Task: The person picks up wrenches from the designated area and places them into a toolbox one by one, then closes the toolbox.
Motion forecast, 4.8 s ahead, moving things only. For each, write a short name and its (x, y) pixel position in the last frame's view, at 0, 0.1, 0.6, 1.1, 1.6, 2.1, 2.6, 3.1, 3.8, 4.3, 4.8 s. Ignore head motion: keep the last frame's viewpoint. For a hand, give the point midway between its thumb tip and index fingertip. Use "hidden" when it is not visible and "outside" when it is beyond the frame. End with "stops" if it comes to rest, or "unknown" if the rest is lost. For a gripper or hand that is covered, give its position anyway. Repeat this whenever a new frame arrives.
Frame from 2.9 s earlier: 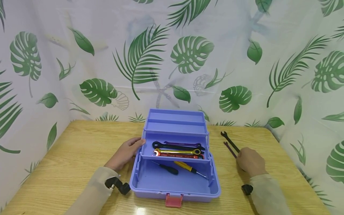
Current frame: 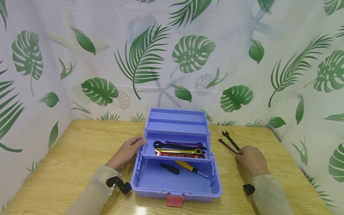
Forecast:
purple wrench: (231, 149) (231, 149) (232, 148) (231, 148) (227, 136) (226, 128) (222, 129) (219, 131) (219, 131) (212, 136) (205, 139)
right hand: (237, 153) (237, 153) (237, 152) (235, 151) (234, 141) (233, 131) (230, 132) (228, 134) (228, 134) (222, 137) (217, 139)

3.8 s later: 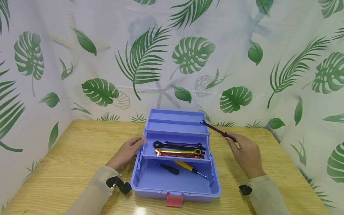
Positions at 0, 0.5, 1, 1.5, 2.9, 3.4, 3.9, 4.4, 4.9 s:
purple wrench: (219, 131) (211, 137) (205, 140) (187, 144) (181, 147) stops
large black wrench: (233, 144) (233, 144) (233, 144) (233, 144) (233, 144) (233, 144) (238, 153) stops
right hand: (227, 134) (221, 137) (217, 140) (205, 143) (206, 138) (243, 146) (245, 158) stops

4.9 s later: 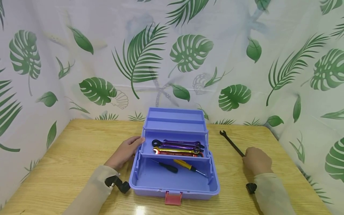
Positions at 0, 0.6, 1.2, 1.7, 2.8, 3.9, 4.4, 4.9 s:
large black wrench: (235, 147) (235, 146) (234, 147) (232, 147) (229, 144) (224, 128) (221, 126) (217, 128)
right hand: (245, 155) (240, 152) (239, 153) (238, 154) (235, 149) (232, 135) (230, 133) (229, 133)

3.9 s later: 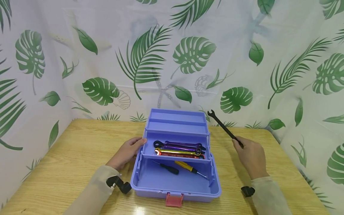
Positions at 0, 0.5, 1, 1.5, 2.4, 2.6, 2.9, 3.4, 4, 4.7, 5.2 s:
large black wrench: (226, 129) (224, 127) (220, 128) (214, 131) (205, 137) (203, 138) (201, 140) (199, 141) (189, 139) (183, 140) (182, 142)
right hand: (233, 137) (232, 135) (230, 135) (225, 136) (219, 139) (218, 139) (216, 141) (215, 141) (205, 140) (199, 139) (197, 141)

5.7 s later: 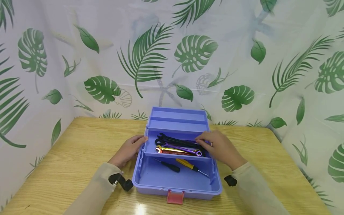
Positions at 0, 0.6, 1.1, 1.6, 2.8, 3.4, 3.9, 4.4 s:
purple toolbox with white lid: (177, 158) (177, 158) (177, 158) (176, 158) (179, 150) (179, 147) (180, 144) (180, 137)
left hand: (155, 134) (153, 133) (155, 133) (155, 132) (151, 120) (149, 120) (153, 122) (157, 125)
right hand: (201, 137) (213, 136) (211, 139) (211, 139) (216, 128) (222, 126) (218, 125) (209, 131)

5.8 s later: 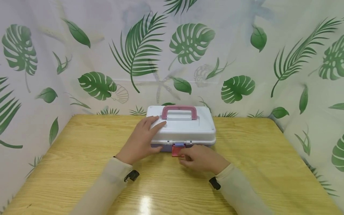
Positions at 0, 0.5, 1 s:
right hand: (184, 155) (186, 157) (187, 140)

